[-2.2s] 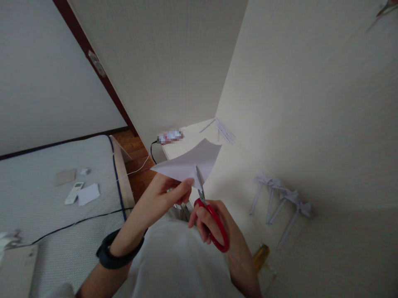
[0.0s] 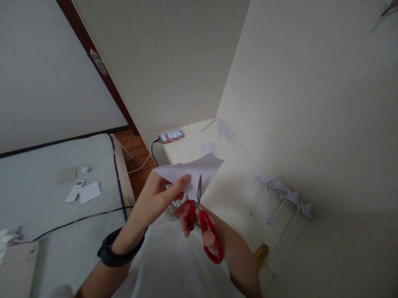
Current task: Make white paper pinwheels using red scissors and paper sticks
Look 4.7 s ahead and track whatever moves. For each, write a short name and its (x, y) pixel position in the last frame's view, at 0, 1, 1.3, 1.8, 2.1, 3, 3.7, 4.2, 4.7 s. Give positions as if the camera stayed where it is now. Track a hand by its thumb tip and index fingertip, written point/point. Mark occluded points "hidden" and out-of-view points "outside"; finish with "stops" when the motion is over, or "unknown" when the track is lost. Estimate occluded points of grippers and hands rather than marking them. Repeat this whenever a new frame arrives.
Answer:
red-handled scissors: (199, 208) (200, 208) (201, 208) (200, 207) (200, 207) (199, 205) (199, 205) (198, 204) (222, 191)
creased white paper square: (195, 170) (198, 173) (199, 173) (198, 174) (197, 174) (195, 168) (195, 165) (192, 172) (167, 156)
left hand: (189, 176)/(183, 191) (194, 180)/(185, 199) (194, 180)/(184, 201) (195, 180)/(187, 200) (194, 180)/(189, 197) (191, 180)/(183, 197) (191, 181)/(184, 196) (189, 177)/(184, 189) (160, 166)/(155, 169)
right hand: (192, 240)/(179, 225) (210, 224)/(185, 228) (210, 226)/(181, 219) (210, 219)/(181, 224) (203, 216)/(179, 226) (204, 210)/(179, 231) (202, 208)/(180, 229) (201, 214)/(183, 230) (220, 196)/(211, 208)

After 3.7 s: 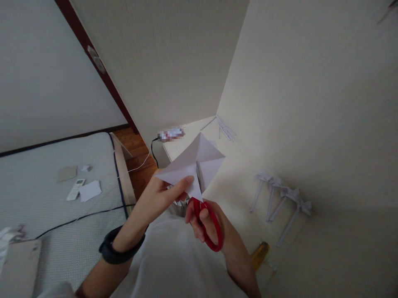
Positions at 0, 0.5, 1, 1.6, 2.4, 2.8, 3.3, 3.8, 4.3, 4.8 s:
red-handled scissors: (200, 203) (199, 201) (223, 189) (241, 194) (258, 206) (239, 195) (202, 198) (201, 199) stops
creased white paper square: (196, 162) (193, 170) (167, 153) (202, 186) (215, 172) (190, 149) (185, 142) (193, 147) stops
left hand: (192, 178)/(184, 194) (189, 175)/(184, 187) (160, 164)/(155, 167) (196, 197)/(197, 196) (212, 187)/(200, 206) (186, 171)/(182, 185) (182, 162)/(179, 177) (187, 166)/(181, 181) stops
right hand: (203, 206)/(181, 226) (202, 211)/(184, 227) (221, 193)/(211, 206) (220, 192)/(224, 198) (230, 191)/(232, 199) (230, 205)/(217, 206) (199, 214)/(191, 213) (208, 211)/(185, 216) (208, 212)/(185, 222) (208, 208)/(187, 219)

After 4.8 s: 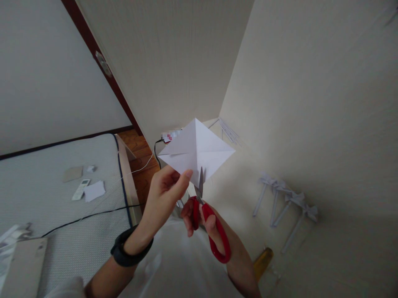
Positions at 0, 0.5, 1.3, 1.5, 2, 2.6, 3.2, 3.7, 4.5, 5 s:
right hand: (210, 214)/(189, 224) (211, 214)/(188, 226) (208, 208)/(186, 226) (214, 210)/(188, 228) (213, 214)/(188, 230) (211, 214)/(187, 230) (202, 211)/(187, 233) (201, 211)/(195, 235) (204, 221)/(182, 223) (193, 215)/(184, 224)

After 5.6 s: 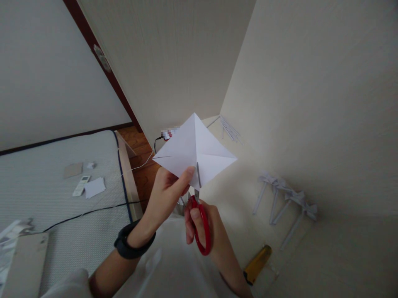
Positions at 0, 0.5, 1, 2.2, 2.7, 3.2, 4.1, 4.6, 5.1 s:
red-handled scissors: (196, 199) (195, 199) (193, 199) (195, 199) (195, 198) (225, 184) (246, 186) (214, 191) (203, 199)
creased white paper square: (196, 153) (196, 154) (198, 156) (199, 159) (198, 158) (194, 173) (216, 166) (189, 145) (191, 149)
left hand: (193, 168)/(187, 180) (193, 169)/(187, 181) (190, 171)/(186, 177) (193, 173)/(188, 180) (193, 173)/(185, 185) (186, 182)/(185, 178) (206, 179)/(195, 198) (178, 162)/(165, 183) (177, 163)/(164, 181)
right hand: (191, 202)/(186, 222) (188, 203)/(186, 222) (185, 219)/(184, 217) (191, 210)/(188, 222) (184, 206)/(189, 218) (222, 188)/(209, 201) (239, 191)/(223, 192) (224, 209)/(200, 207) (213, 223)/(193, 224)

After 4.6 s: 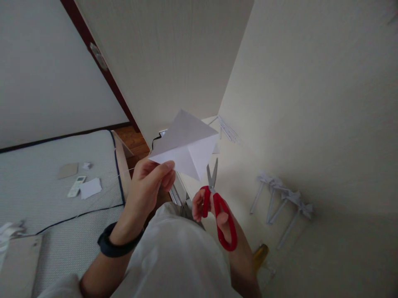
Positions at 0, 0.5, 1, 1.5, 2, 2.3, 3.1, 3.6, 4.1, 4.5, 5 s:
red-handled scissors: (212, 191) (201, 199) (201, 198) (202, 199) (201, 198) (202, 198) (202, 199) (202, 200) (201, 200) (200, 201) (204, 203)
creased white paper square: (187, 145) (189, 149) (191, 151) (191, 153) (188, 150) (190, 148) (189, 148) (190, 149) (190, 152) (190, 161) (204, 174)
left hand: (176, 162)/(163, 183) (175, 163)/(162, 181) (176, 164)/(161, 183) (176, 165)/(162, 183) (177, 162)/(161, 181) (185, 167)/(177, 185) (190, 173)/(183, 194) (191, 173)/(182, 195) (190, 174)/(181, 194) (187, 171)/(182, 184) (201, 185)/(196, 200)
right hand: (221, 209)/(197, 207) (210, 222)/(191, 224) (210, 223)/(190, 227) (205, 213)/(190, 225) (200, 207)/(190, 223) (198, 206)/(191, 220) (197, 207)/(192, 223) (195, 207)/(194, 226) (195, 208)/(194, 226) (189, 215)/(192, 224) (207, 219)/(189, 217)

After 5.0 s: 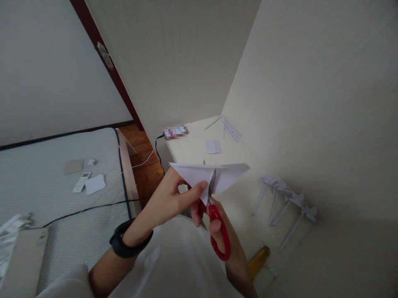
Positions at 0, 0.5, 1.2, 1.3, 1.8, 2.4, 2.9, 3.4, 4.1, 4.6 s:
red-handled scissors: (209, 202) (209, 200) (209, 200) (208, 200) (208, 199) (207, 199) (211, 195) (251, 186) (253, 191) (232, 189)
creased white paper square: (209, 174) (209, 169) (208, 162) (208, 161) (208, 161) (206, 159) (177, 147) (206, 188) (219, 167) (198, 143)
left hand: (206, 184)/(201, 199) (207, 182)/(202, 195) (204, 182)/(198, 187) (205, 182)/(198, 186) (206, 182)/(199, 189) (204, 180)/(197, 188) (176, 168)/(169, 172) (199, 197)/(197, 200) (215, 187)/(203, 207) (195, 167)/(190, 187)
right hand: (212, 218)/(193, 216) (210, 208)/(200, 222) (208, 208)/(197, 224) (208, 206)/(196, 222) (206, 203)/(193, 218) (205, 209)/(197, 222) (206, 202)/(208, 213) (225, 193)/(229, 198) (223, 189)/(227, 199) (233, 200)/(210, 197)

